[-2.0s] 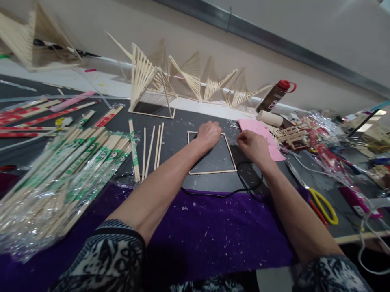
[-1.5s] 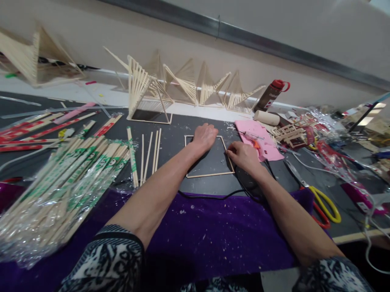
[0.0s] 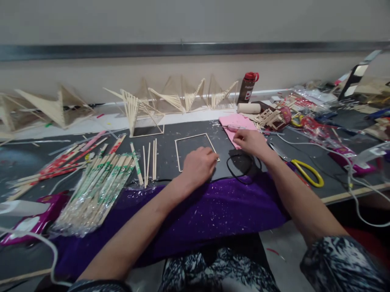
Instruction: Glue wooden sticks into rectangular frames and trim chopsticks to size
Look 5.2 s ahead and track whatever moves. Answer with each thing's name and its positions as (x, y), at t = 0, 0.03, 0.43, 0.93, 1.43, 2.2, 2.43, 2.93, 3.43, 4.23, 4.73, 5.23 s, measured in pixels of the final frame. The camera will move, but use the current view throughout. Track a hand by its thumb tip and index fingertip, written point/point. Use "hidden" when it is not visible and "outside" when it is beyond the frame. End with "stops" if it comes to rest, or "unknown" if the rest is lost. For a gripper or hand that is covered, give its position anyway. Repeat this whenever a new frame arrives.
left hand: (217, 161)/(218, 160) (220, 165)/(221, 163) (188, 146)/(190, 143) (170, 145)/(173, 136) (173, 146)/(177, 138) (177, 153)/(177, 148) (172, 150)/(173, 146) (178, 170)/(180, 167) (181, 173)/(182, 174) (182, 172)/(181, 174) (179, 170)/(178, 172) (183, 168)/(183, 170)
right hand: (236, 141)/(235, 141) (237, 136)/(237, 136) (247, 135)/(247, 134) (240, 138)/(240, 136) (233, 143)/(232, 141) (221, 159)/(221, 158) (221, 160)/(220, 158) (220, 163)/(216, 161) (220, 162)/(217, 163) (219, 162)/(218, 164) (219, 163)/(217, 164) (220, 159)/(218, 160)

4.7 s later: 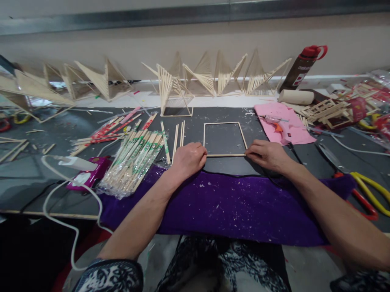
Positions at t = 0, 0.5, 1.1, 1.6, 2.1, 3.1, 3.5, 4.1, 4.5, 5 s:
bunch of bare wooden chopsticks: (179, 140) (179, 140) (179, 140) (179, 140) (179, 140) (179, 140) (173, 146) (172, 147) (184, 146) (182, 144)
left hand: (206, 154)/(204, 156) (210, 153)/(209, 155) (206, 154)/(206, 151) (206, 154)/(207, 152) (207, 153)/(208, 154) (185, 145)/(178, 147) (175, 140)/(174, 142) (175, 140)/(172, 140) (185, 149)/(188, 143) (183, 146)/(182, 147)
right hand: (250, 156)/(246, 156) (252, 151)/(248, 152) (254, 151)/(250, 150) (253, 151)/(249, 151) (253, 150)/(248, 151) (256, 149)/(252, 146) stops

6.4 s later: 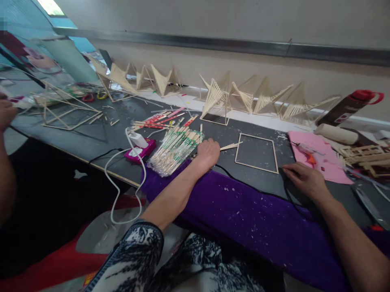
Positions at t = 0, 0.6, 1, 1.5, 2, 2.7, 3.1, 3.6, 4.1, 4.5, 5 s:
bunch of bare wooden chopsticks: (219, 149) (218, 148) (210, 139) (201, 121) (215, 131) (222, 140) (220, 137) (220, 135) (216, 136) (219, 138) (216, 139)
left hand: (214, 147)/(215, 148) (212, 145)/(213, 146) (203, 141)/(205, 141) (205, 122)/(206, 117) (222, 130)/(222, 128) (229, 147)/(230, 143) (229, 137)/(235, 135) (228, 136)/(234, 135) (222, 132)/(226, 128) (227, 136)/(232, 132) (223, 132)/(228, 132)
right hand: (285, 171)/(282, 169) (285, 171)/(282, 169) (285, 171)/(282, 169) (285, 171)/(281, 168) (285, 171)/(281, 169) (286, 171)/(282, 169) (285, 171)/(282, 169) (293, 169)/(290, 165) (248, 161)/(242, 160) (225, 156)/(225, 158) (237, 140)/(237, 140)

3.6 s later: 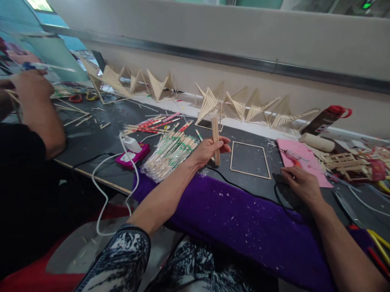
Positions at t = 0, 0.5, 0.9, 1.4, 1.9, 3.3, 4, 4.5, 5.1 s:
bunch of bare wooden chopsticks: (216, 141) (212, 142) (215, 144) (212, 145) (204, 144) (207, 169) stops
single bare wooden chopstick: hidden hidden hidden (235, 130) (228, 120) (201, 107) (199, 107) stops
left hand: (224, 142)/(229, 142) (218, 139)/(222, 135) (223, 143)/(227, 139) (218, 139)/(223, 139) (211, 134)/(217, 136) (202, 113)/(202, 113) (197, 112)/(197, 112) stops
right hand: (282, 174)/(280, 170) (242, 166)/(237, 166) (221, 162)/(221, 164) (232, 147)/(231, 147) (220, 137)/(221, 136) (221, 140)/(220, 135) (212, 187)/(207, 184) stops

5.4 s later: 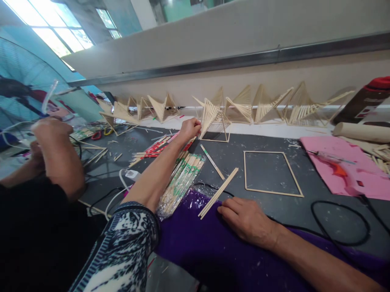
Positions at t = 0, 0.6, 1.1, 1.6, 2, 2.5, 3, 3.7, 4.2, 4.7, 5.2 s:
single bare wooden chopstick: (202, 122) (204, 120) (205, 120) (203, 122) (204, 121) (204, 121) (205, 120) (205, 119) (204, 118) (203, 119) (220, 192)
left hand: (200, 128)/(201, 128) (205, 129)/(206, 129) (206, 129)/(207, 129) (204, 125)/(205, 125) (203, 127)/(204, 126) (205, 129)/(207, 129) (208, 128)/(209, 128) (207, 127)/(207, 127) (206, 127)/(206, 127) (202, 120)/(201, 119) (226, 189)/(225, 188)

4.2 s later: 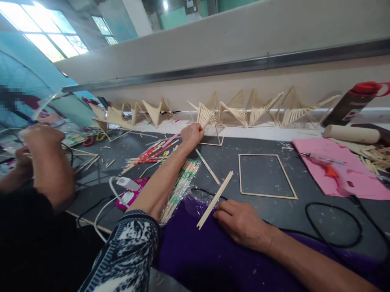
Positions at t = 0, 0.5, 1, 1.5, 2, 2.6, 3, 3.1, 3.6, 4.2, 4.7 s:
bunch of bare wooden chopsticks: (215, 200) (215, 200) (219, 199) (220, 199) (254, 200) (253, 206) (252, 208) (253, 210) (226, 180) (223, 182) (225, 206)
single bare wooden chopstick: (199, 122) (198, 123) (215, 197) hidden hidden hidden hidden hidden hidden hidden hidden
left hand: (201, 131)/(201, 132) (197, 124)/(196, 124) (221, 194)/(221, 192) (218, 201)/(218, 199) (262, 205)/(255, 200) (261, 204)/(264, 214) (260, 205)/(268, 206) (260, 205)/(268, 207) (231, 173)/(235, 170) (227, 173)/(230, 170) (238, 181)/(235, 188)
right hand: (221, 222)/(218, 221) (222, 222)/(218, 220) (224, 226)/(222, 223) (233, 218)/(227, 214) (256, 174)/(247, 171) (251, 176)/(244, 175) (271, 164)/(251, 160) (269, 166)/(251, 161) (262, 168)/(251, 162) (237, 202)/(242, 210) (206, 168)/(207, 170)

